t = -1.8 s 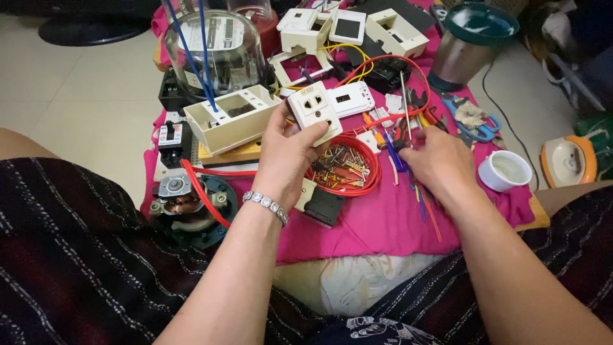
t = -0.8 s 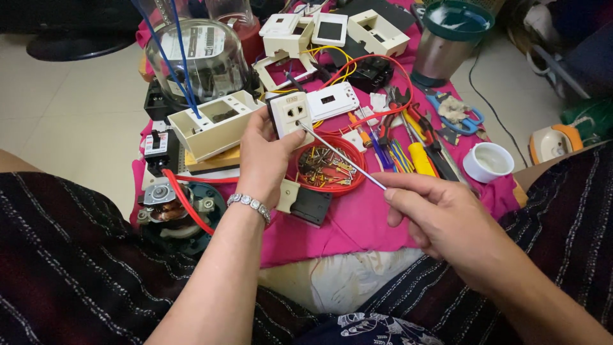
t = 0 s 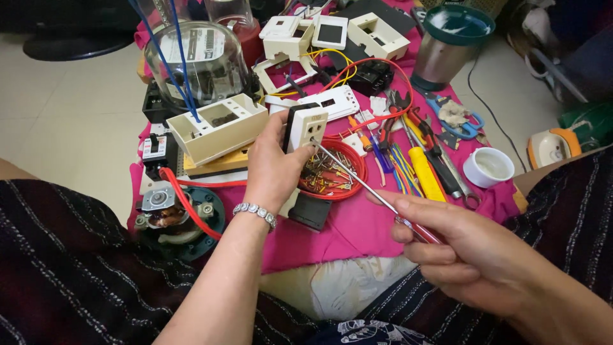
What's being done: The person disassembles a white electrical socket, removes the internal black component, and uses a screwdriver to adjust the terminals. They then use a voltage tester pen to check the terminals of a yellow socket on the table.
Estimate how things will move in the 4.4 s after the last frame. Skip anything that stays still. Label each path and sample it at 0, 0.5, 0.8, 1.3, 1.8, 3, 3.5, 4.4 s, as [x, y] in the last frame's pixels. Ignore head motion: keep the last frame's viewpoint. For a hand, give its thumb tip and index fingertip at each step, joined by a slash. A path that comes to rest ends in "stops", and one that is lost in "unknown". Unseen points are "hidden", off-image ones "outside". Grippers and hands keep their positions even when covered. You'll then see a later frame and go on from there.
red-handled screwdriver: [385, 203] [379, 194] [386, 184] [385, 191] [377, 188] [370, 175] [364, 174] [357, 168]
right hand: [403, 205]/[380, 206] [397, 212]/[377, 196] [396, 203]/[392, 184] [399, 187]/[376, 215] [390, 202]/[385, 212] [382, 182]/[379, 200] [374, 184]/[371, 185] [364, 171]/[363, 181]

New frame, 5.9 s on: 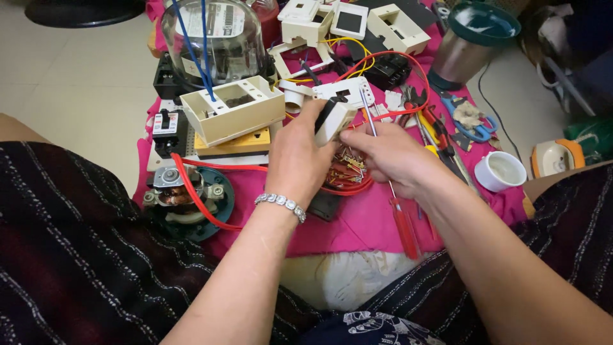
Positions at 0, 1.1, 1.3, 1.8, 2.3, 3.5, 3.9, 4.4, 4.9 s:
white socket faceplate: [335, 123] [337, 123] [335, 124] [331, 115] [378, 102] [397, 123] [403, 141] stops
black socket base: [325, 113] [329, 111] [327, 111] [314, 112] [322, 110] [319, 106] [322, 106] [316, 108] [309, 106]
red-handled screwdriver: [390, 182] [381, 169] [382, 170] [393, 162] [406, 152] [432, 153] [416, 149] [395, 159] [419, 101]
left hand: [334, 145]/[326, 104] [333, 148]/[331, 100] [325, 143]/[324, 98] [340, 135]/[311, 98] [335, 131]/[312, 105] [319, 104]/[309, 95] [306, 108]/[307, 92] [317, 107]/[307, 99] [302, 111]/[298, 101]
right hand: [344, 134]/[349, 146] [346, 135]/[348, 138] [343, 136]/[348, 146] [343, 116]/[351, 122] [376, 90]/[372, 109] [393, 123]/[415, 119] [395, 88]/[391, 114] [380, 139]/[368, 127] [417, 86]/[409, 80]

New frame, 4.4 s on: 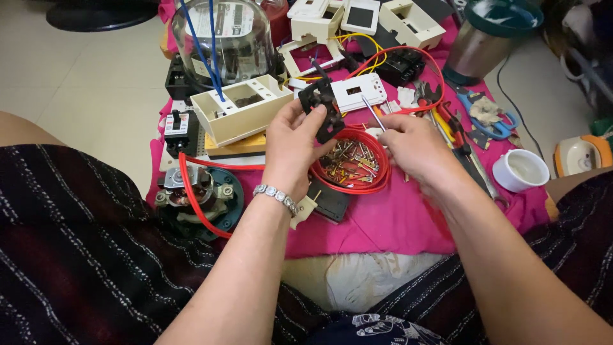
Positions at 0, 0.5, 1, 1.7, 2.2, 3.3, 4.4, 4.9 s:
black socket base: [322, 108] [314, 106] [311, 100] [321, 100] [329, 100] [331, 98] stops
red-handled screwdriver: [402, 158] [425, 99] [393, 100] [415, 195] [409, 194] [414, 197] stops
left hand: [323, 107]/[313, 99] [308, 111]/[304, 101] [306, 105]/[294, 95] [314, 109]/[319, 104] [327, 115]/[332, 102] [324, 113]/[333, 104] [339, 120]/[338, 104] [331, 115]/[332, 100]
right hand: [387, 138]/[375, 127] [424, 84]/[415, 78] [391, 130]/[390, 127] [430, 221]/[414, 194] [422, 211]/[405, 195] [423, 208]/[406, 194] [428, 201]/[406, 208] [439, 194]/[435, 213]

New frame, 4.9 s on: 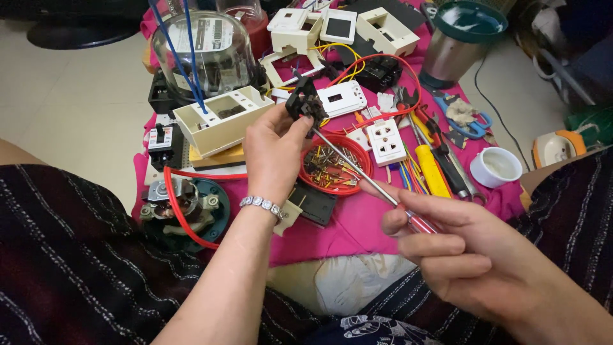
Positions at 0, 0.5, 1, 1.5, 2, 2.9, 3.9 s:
red-handled screwdriver: [391, 199] [391, 201] [396, 195] [394, 192] [397, 184] [398, 182] [390, 183]
left hand: [307, 123]/[307, 108] [310, 129]/[312, 116] [312, 130]/[312, 116] [307, 127]/[307, 115] [304, 127]/[303, 116] stops
right hand: [411, 194]/[408, 213] [407, 205]/[399, 222] [418, 210]/[391, 190] [408, 210]/[383, 186] [420, 200]/[395, 188] [409, 206]/[396, 179] [407, 195]/[400, 189]

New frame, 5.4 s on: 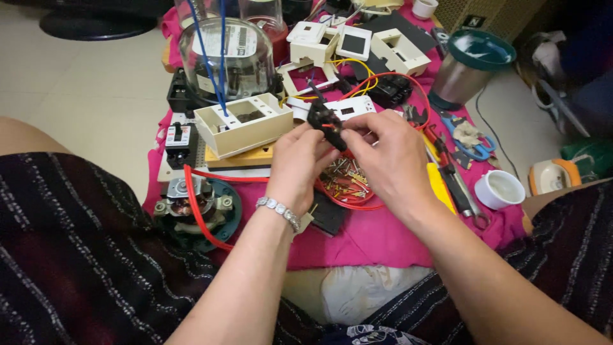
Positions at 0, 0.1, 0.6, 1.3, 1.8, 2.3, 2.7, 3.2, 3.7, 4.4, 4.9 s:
black socket base: [327, 123] [327, 123] [325, 126] [321, 128] [324, 132] [326, 136] [321, 132] [327, 133] [334, 125] [349, 111] [346, 115]
left hand: [321, 134]/[327, 121] [324, 134]/[331, 122] [326, 131]/[331, 133] [310, 129]/[315, 134] [310, 129]/[313, 133] [313, 132]/[317, 137] [306, 127]/[308, 133] [313, 124]/[317, 134] [311, 116]/[324, 123] [316, 119]/[327, 118] [319, 125]/[330, 129]
right hand: [346, 137]/[344, 128] [339, 135]/[341, 128] [335, 142]/[336, 135] [330, 143]/[330, 143] [342, 140]/[339, 140] [344, 139]/[342, 137] [340, 143]/[343, 132] [345, 139]/[345, 128] [335, 149]/[346, 110] [354, 126]/[364, 105] [347, 130]/[361, 112]

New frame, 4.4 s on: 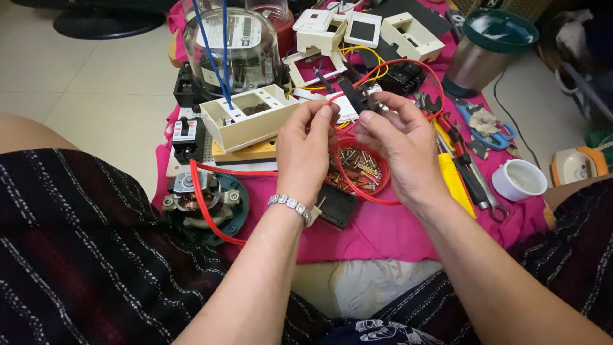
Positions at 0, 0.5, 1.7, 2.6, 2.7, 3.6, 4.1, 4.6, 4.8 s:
black socket base: [359, 101] [356, 105] [349, 109] [338, 114] [332, 119] [336, 122] stops
left hand: [324, 110]/[336, 108] [328, 116]/[339, 120] [309, 113]/[311, 114] [331, 104]/[340, 114] [323, 104]/[331, 111] [320, 107]/[335, 114] stops
right hand: [364, 116]/[374, 95] [357, 120]/[372, 102] [345, 129]/[368, 105] [341, 134]/[355, 113] [346, 130]/[350, 118] [354, 127]/[358, 115] [347, 131]/[350, 119] [352, 130]/[346, 124] [348, 130]/[350, 117]

